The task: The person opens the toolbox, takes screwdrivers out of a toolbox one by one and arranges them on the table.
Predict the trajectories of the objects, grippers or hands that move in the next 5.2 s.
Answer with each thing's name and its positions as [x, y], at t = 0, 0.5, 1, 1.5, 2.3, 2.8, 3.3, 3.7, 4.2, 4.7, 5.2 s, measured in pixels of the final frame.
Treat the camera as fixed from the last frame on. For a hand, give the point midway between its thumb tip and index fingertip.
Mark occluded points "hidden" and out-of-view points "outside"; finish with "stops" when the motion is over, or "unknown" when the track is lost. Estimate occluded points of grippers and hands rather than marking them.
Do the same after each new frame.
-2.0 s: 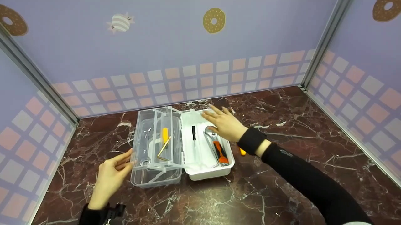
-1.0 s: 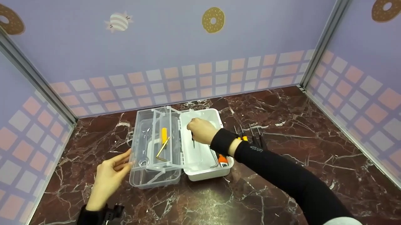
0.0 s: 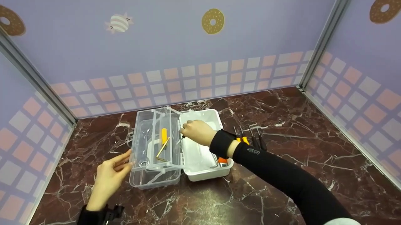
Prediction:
black-handled screwdriver: [183, 136] [195, 123] [222, 112] [252, 120] hidden hidden hidden hidden [268, 141] stops
left hand: [131, 153] [132, 154] [131, 154] [131, 154] [131, 153] [131, 153] [131, 154] [131, 153] [131, 153] [121, 149] [136, 174]
right hand: [185, 129] [199, 120] [222, 113] [248, 119] [266, 138] [267, 137] [259, 129] [234, 125] [218, 135] stops

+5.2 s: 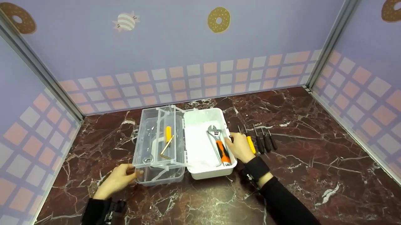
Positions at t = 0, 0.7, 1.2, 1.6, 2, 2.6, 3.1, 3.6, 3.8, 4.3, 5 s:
white toolbox with clear lid: [186, 145] [177, 141] [174, 143] [172, 145] [171, 147] stops
yellow-handled screwdriver: [169, 135] [169, 135] [169, 135] [169, 135] [169, 135] [169, 135] [169, 135] [169, 135] [169, 135] [183, 139] [176, 140]
left hand: [141, 170] [122, 159] [119, 161] [119, 167] [120, 173] [123, 174] stops
right hand: [222, 134] [215, 137] [212, 138] [210, 137] [209, 137] [208, 136] [209, 133] [186, 124] [181, 125] [175, 130] [174, 135]

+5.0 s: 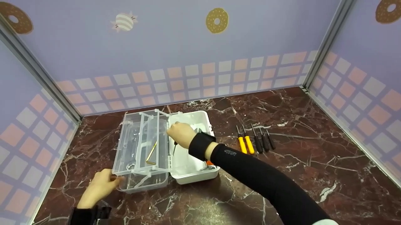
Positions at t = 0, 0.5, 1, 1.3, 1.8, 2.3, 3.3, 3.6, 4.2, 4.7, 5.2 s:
yellow-handled screwdriver: [175, 140] [172, 137] [193, 117] [213, 111] [230, 132] [231, 144] stops
left hand: [122, 175] [121, 175] [120, 175] [121, 175] [120, 175] [120, 176] [120, 176] [120, 176] [120, 174] [116, 163] [118, 150]
right hand: [173, 135] [172, 128] [195, 115] [213, 112] [229, 130] [230, 138] [219, 130] [210, 135] stops

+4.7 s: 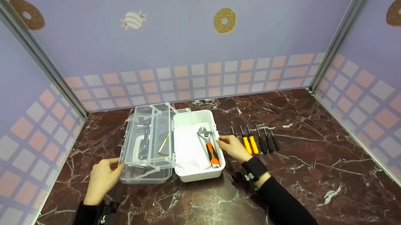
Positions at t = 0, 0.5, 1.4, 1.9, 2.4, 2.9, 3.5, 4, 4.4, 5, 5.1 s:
white toolbox with clear lid: [174, 144] [176, 142] [183, 139] [184, 139] [193, 139] [197, 139] stops
left hand: [122, 159] [124, 145] [148, 149] [150, 145] [174, 141] [199, 146] [206, 152] stops
right hand: [213, 137] [213, 136] [214, 137] [215, 134] [216, 132] [217, 131] [217, 131] [218, 124] [216, 124] [223, 119] [224, 119]

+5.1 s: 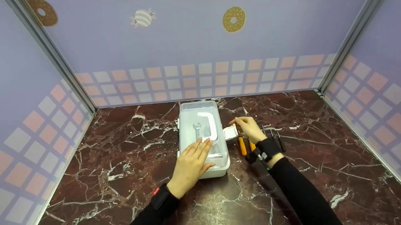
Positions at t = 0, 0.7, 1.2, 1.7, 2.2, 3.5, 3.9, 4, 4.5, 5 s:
white toolbox with clear lid: [203, 139] [203, 139] [203, 139] [203, 139] [202, 139] [195, 135] [193, 135] [191, 135] [174, 135] hidden
right hand: [230, 119] [222, 125] [222, 130] [219, 130] [216, 131] [220, 134] [222, 139] stops

